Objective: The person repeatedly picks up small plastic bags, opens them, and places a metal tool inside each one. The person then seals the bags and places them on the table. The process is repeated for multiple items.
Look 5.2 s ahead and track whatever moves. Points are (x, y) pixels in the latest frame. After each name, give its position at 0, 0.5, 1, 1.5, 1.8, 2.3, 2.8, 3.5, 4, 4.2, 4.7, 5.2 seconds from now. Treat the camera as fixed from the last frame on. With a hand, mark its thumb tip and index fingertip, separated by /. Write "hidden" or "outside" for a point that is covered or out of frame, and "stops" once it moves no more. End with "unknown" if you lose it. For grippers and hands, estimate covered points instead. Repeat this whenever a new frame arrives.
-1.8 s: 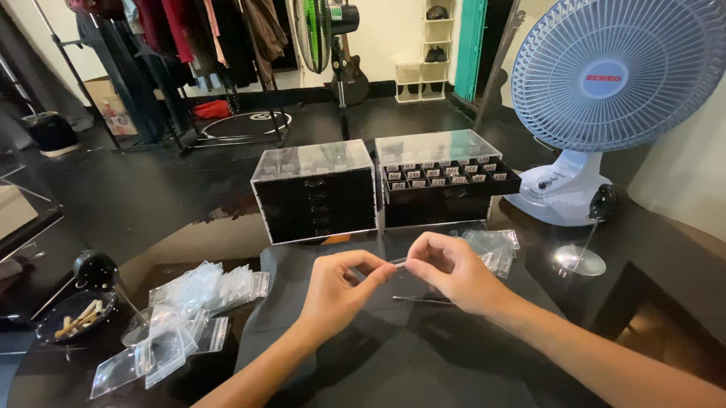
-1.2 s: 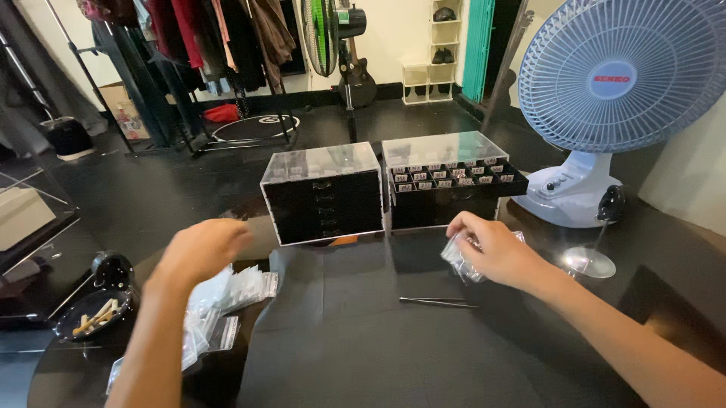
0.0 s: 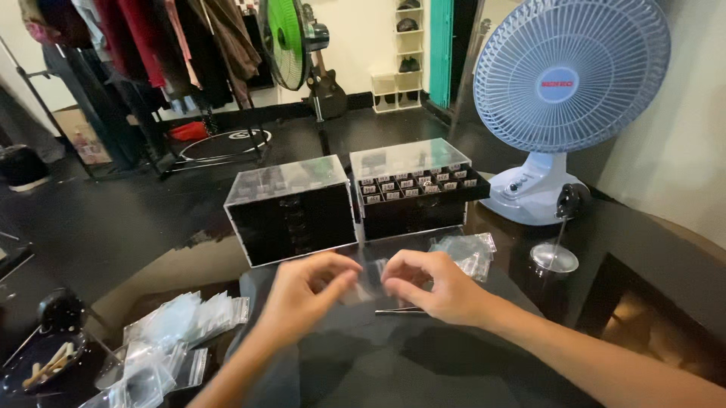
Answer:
metal tweezers: (405, 311) (405, 311) (405, 311) (405, 311) (405, 311) (434, 237) (461, 169) (464, 171) (402, 228) (385, 250) (380, 303) (386, 316)
small clear zip bag: (365, 284) (378, 311) (380, 310) (372, 305) (364, 299) (346, 285) (344, 287) (346, 289) (347, 289) (353, 291) (350, 294) (373, 300)
left hand: (356, 277)/(362, 275) (370, 290)/(376, 289) (350, 292)/(380, 298) (389, 323)/(377, 295) (378, 303)/(366, 283) (357, 289)/(358, 257) (355, 295)/(358, 263) (357, 297)/(362, 264) (364, 296)/(357, 259) (370, 299)/(364, 261) (349, 271)/(355, 264) (374, 288)/(372, 285)
right hand: (384, 287)/(386, 289) (383, 293)/(381, 300) (379, 297)/(384, 307) (380, 299)/(383, 302) (386, 284)/(388, 292) (406, 299)/(415, 300) (457, 169)/(461, 166) (462, 173)/(465, 174) (412, 225)/(415, 222) (389, 251)/(392, 251) (399, 307)/(397, 305) (384, 287)/(386, 291)

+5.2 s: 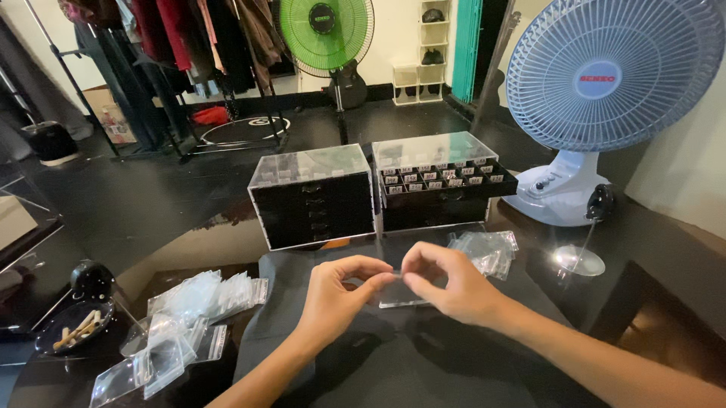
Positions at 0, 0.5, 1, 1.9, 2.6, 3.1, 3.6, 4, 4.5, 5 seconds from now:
small clear zip bag: (392, 289) (396, 292) (396, 290) (446, 253) hidden hidden hidden hidden hidden hidden
small clear zip bag: hidden hidden hidden hidden hidden (282, 253) (399, 315) (392, 320) (401, 317) (393, 303)
left hand: (394, 278)/(393, 274) (393, 284)/(392, 290) (393, 278)/(391, 287) (301, 244)/(285, 260) (196, 304)/(205, 273) (289, 234)/(290, 234) (402, 305)/(394, 301) (397, 297)/(390, 297) (412, 306)/(400, 301) (414, 312)/(410, 278)
right hand: (405, 277)/(406, 281) (405, 281)/(408, 287) (400, 276)/(403, 284) (443, 249)/(437, 239) (438, 259)/(431, 246) (418, 269)/(410, 262) (397, 296)/(399, 307) (392, 297)/(404, 306) (393, 297)/(405, 305) (396, 292)/(421, 297)

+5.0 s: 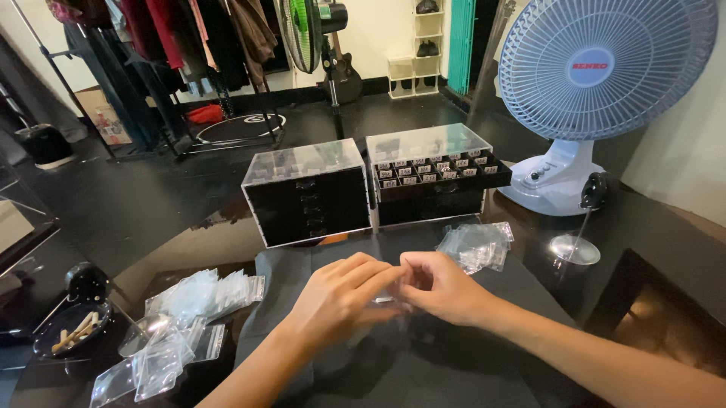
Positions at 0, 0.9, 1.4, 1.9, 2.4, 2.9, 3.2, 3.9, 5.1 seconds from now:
metal tweezers: hidden (408, 254) (480, 142) (473, 151) (478, 151) (415, 223) (429, 214) (410, 309) (410, 309)
small clear zip bag: (387, 297) (351, 263) (355, 269) (359, 272) (360, 275) (375, 274) (368, 269) (388, 272) (389, 290)
left hand: (408, 305)/(402, 272) (364, 263)/(360, 245) (372, 269)/(362, 255) (376, 272)/(367, 257) (378, 274)/(369, 259) (386, 280)/(379, 266) (391, 283)/(366, 269) (385, 271)/(381, 274) (387, 278)/(383, 288)
right hand: (389, 285)/(415, 290) (421, 260)/(418, 257) (465, 154)/(479, 146) (464, 158)/(470, 163) (473, 146)/(481, 153) (410, 224)/(416, 223) (424, 216)/(429, 219) (395, 268)/(395, 270) (390, 277)/(393, 283)

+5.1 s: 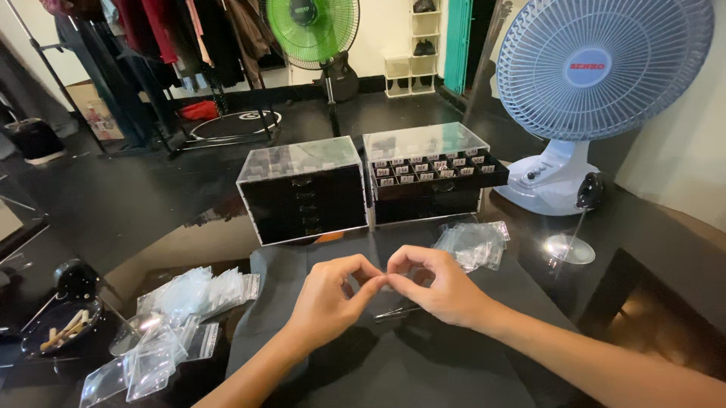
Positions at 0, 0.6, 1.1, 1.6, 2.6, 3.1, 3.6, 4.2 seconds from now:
small clear zip bag: (386, 290) (408, 268) (451, 248) hidden hidden hidden hidden hidden
small clear zip bag: hidden hidden hidden (306, 255) (380, 286) (383, 303) (383, 293) (379, 280)
left hand: (385, 278)/(380, 288) (339, 244)/(347, 255) (207, 291)/(194, 278) (305, 241)/(326, 220) (376, 272)/(379, 258) (369, 274)/(384, 286) (394, 306)/(374, 281) (389, 286)/(386, 263)
right hand: (387, 277)/(390, 283) (406, 248)/(409, 247) (453, 249)/(454, 220) (405, 259)/(399, 258) (388, 277)/(394, 281) (387, 282)/(389, 293) (384, 277)/(383, 283) (392, 271)/(394, 277)

